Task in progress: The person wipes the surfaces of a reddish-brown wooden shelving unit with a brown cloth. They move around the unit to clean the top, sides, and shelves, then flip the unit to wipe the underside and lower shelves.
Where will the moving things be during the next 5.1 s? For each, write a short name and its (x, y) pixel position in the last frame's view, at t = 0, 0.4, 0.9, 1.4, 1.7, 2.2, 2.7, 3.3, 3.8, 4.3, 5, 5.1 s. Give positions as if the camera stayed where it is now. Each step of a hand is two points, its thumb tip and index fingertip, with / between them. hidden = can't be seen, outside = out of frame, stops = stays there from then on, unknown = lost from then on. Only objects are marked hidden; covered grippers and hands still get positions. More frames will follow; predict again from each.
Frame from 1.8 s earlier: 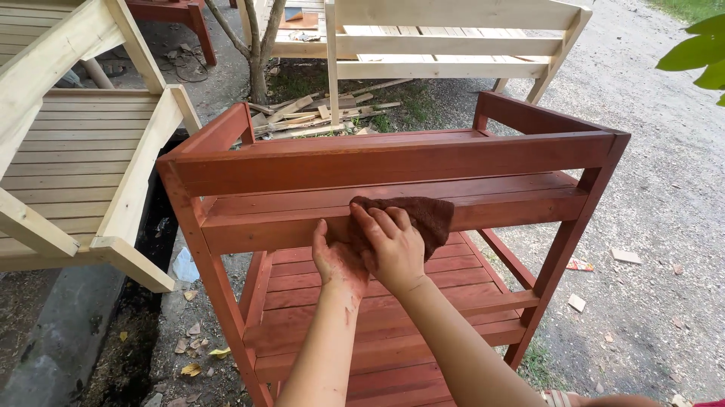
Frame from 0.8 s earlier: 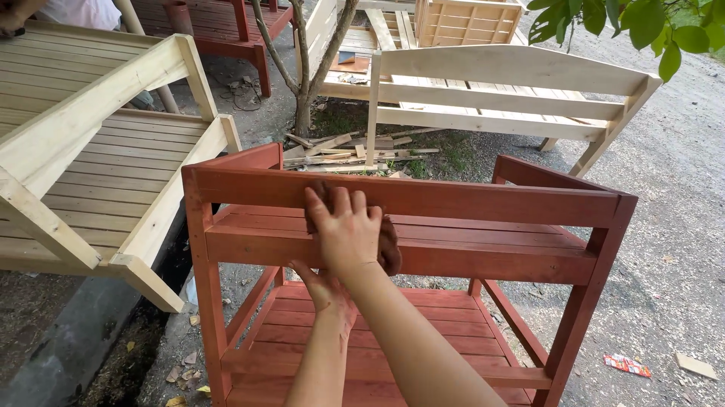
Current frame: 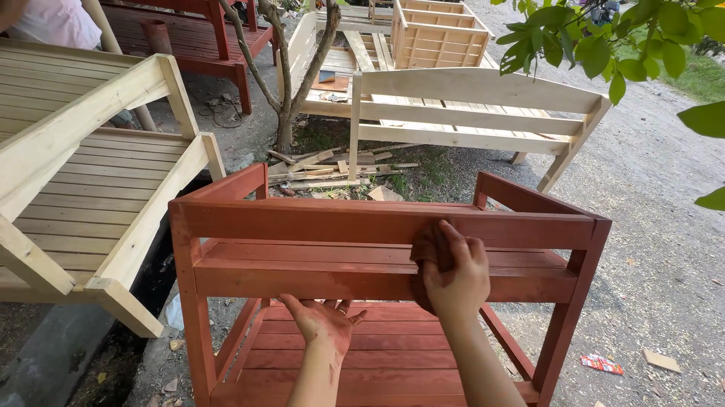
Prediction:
brown cloth: (436, 262) (318, 288) (460, 294) (298, 284) (391, 293) (258, 275) (308, 289) (257, 278) (254, 292) (224, 295) (229, 292) (235, 292)
left hand: (274, 292)/(313, 277) (250, 295)/(299, 264) (247, 292)/(303, 271) (228, 301)/(287, 270) (228, 299)/(286, 270) (233, 298)/(270, 277) (246, 292)/(292, 274) (240, 302)/(277, 278) (230, 313)/(263, 279) (250, 299)/(271, 279) (231, 307)/(265, 281) (227, 312)/(267, 279)
right hand: (432, 251)/(444, 227) (319, 302)/(301, 282) (452, 311)/(444, 291) (286, 306)/(264, 292) (387, 315)/(369, 299) (227, 304)/(212, 295) (293, 318)/(286, 296) (239, 319)/(221, 308) (235, 325)/(217, 312) (212, 287)/(221, 266) (222, 291)/(228, 266) (227, 292)/(229, 266)

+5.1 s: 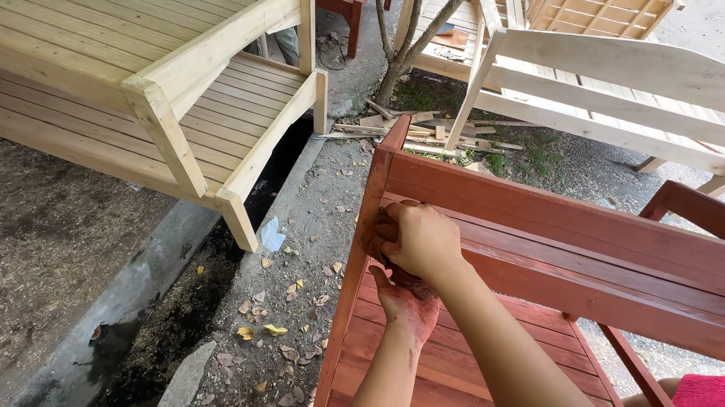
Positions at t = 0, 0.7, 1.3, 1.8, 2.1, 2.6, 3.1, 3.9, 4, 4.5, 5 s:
brown cloth: (391, 246) (484, 272) (501, 276) (394, 223) (512, 261) (409, 231) (632, 311) (678, 321) (621, 307) (720, 343) (641, 339)
left hand: (368, 261)/(405, 238) (366, 248)/(418, 241) (370, 248)/(418, 242) (382, 250)/(401, 231) (372, 244)/(417, 230) (370, 251)/(389, 228) (349, 252)/(386, 227) (513, 296)/(544, 274) (509, 294)/(544, 271) (506, 290)/(512, 266) (511, 285)/(527, 271)
right hand: (385, 245)/(388, 219) (482, 292)/(489, 243) (482, 283)/(489, 260) (367, 250)/(353, 237) (495, 283)/(488, 263) (376, 246)/(362, 230) (607, 326)/(618, 310) (626, 323)/(653, 310) (584, 316)/(595, 298) (694, 359)/(713, 342) (633, 342)/(654, 329)

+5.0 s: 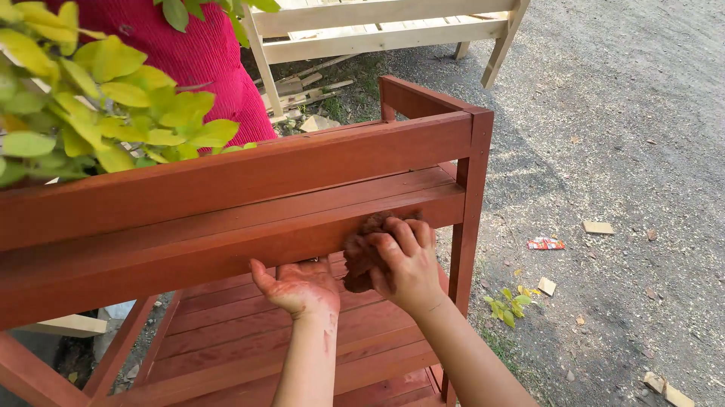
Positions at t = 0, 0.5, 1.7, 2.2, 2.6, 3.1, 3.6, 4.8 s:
brown cloth: (374, 251) (338, 249) (453, 256) (454, 262) (474, 169) (449, 322) (459, 203) (451, 350)
left hand: (250, 263)/(291, 229) (245, 266)/(288, 229) (248, 261)/(250, 239) (349, 242)/(365, 217) (351, 238)/(372, 214) (351, 230)/(360, 218) (356, 218)/(364, 201) (416, 292)/(408, 301)
right hand: (374, 255)/(374, 237) (344, 262)/(342, 243) (467, 248)/(470, 218) (466, 255)/(469, 228) (476, 166)/(475, 147) (458, 299)/(465, 282) (466, 202)/(486, 161) (453, 332)/(461, 311)

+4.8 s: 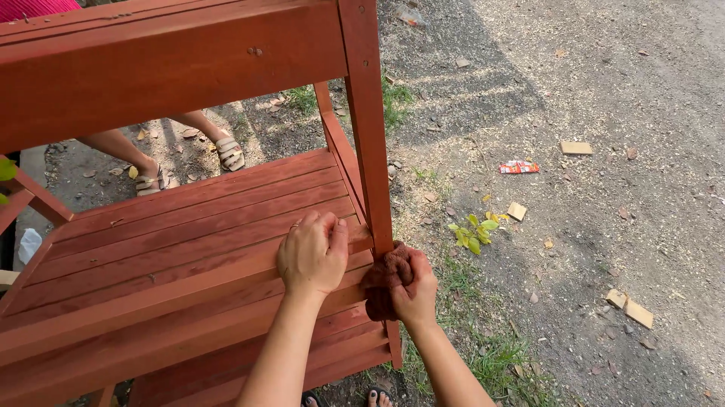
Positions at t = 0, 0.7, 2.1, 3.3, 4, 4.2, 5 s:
brown cloth: (387, 283) (388, 270) (395, 313) (400, 279) (376, 236) (380, 232) (398, 241)
left hand: (341, 219)/(336, 232) (349, 228)/(339, 235) (295, 247)/(291, 228) (301, 266)/(296, 239) (254, 295)/(221, 253) (200, 294)/(178, 273) (200, 285)/(174, 266)
right hand: (391, 263)/(400, 241) (395, 262)/(395, 227) (391, 291)/(397, 273) (405, 268)/(423, 256) (375, 244)/(378, 228) (381, 245)/(389, 223) (400, 239)/(410, 214)

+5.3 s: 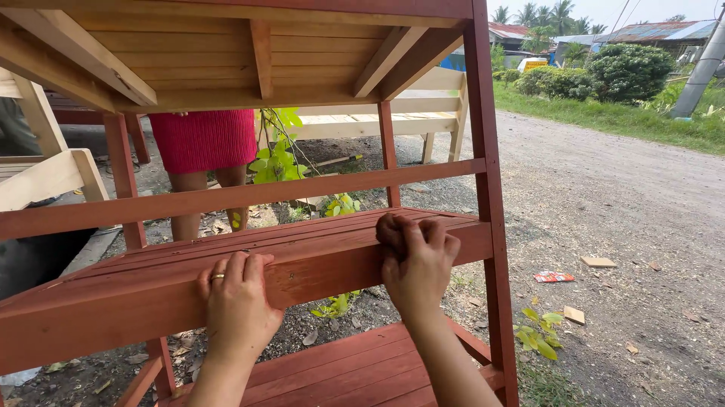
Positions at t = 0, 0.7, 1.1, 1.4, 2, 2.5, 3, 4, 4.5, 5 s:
brown cloth: (399, 235) (484, 237) (281, 265) (271, 267) (287, 278) (296, 289) (290, 290) (247, 291) (28, 334) (204, 302)
left hand: (271, 300)/(268, 259) (271, 308)/(272, 265) (284, 301)/(274, 264) (285, 343)/(250, 238) (298, 322)/(269, 240) (302, 331)/(267, 240) (299, 330)/(252, 237) (264, 340)/(269, 282) (62, 384)/(43, 301) (244, 331)/(235, 286)
right hand: (397, 254)/(398, 214) (483, 239)/(506, 199) (282, 293)/(289, 240) (273, 288)/(276, 237) (285, 313)/(292, 231) (337, 310)/(323, 240) (335, 280)/(328, 226) (345, 280)/(331, 239) (351, 281)/(331, 238) (341, 282)/(327, 240)

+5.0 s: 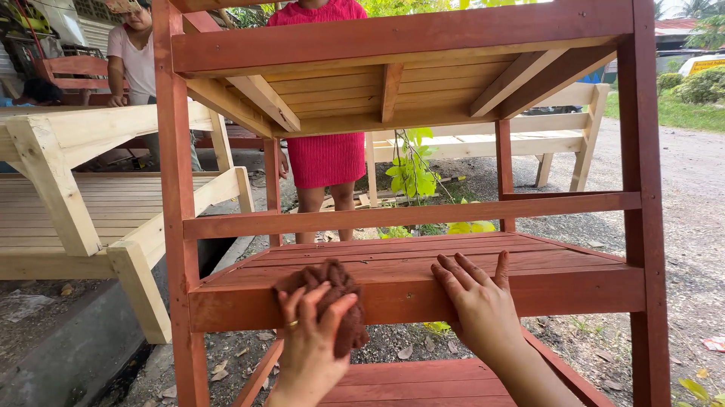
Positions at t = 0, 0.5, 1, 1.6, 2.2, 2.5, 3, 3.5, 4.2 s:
brown cloth: (326, 303) (339, 309) (390, 307) (189, 322) (395, 308) (239, 310) (273, 302) (406, 290) (399, 306)
left hand: (356, 336)/(353, 293) (344, 344)/(364, 313) (393, 346)/(417, 314) (221, 349)/(204, 298) (402, 345)/(429, 303) (260, 346)/(257, 292) (300, 340)/(299, 290) (421, 328)/(448, 262) (375, 361)/(350, 260)
right hand: (448, 305)/(436, 260) (450, 313)/(436, 262) (445, 306)/(441, 261) (452, 309)/(441, 263) (447, 303)/(441, 260) (454, 307)/(441, 259) (451, 306)/(440, 262) (448, 295)/(447, 257) (422, 341)/(417, 251)

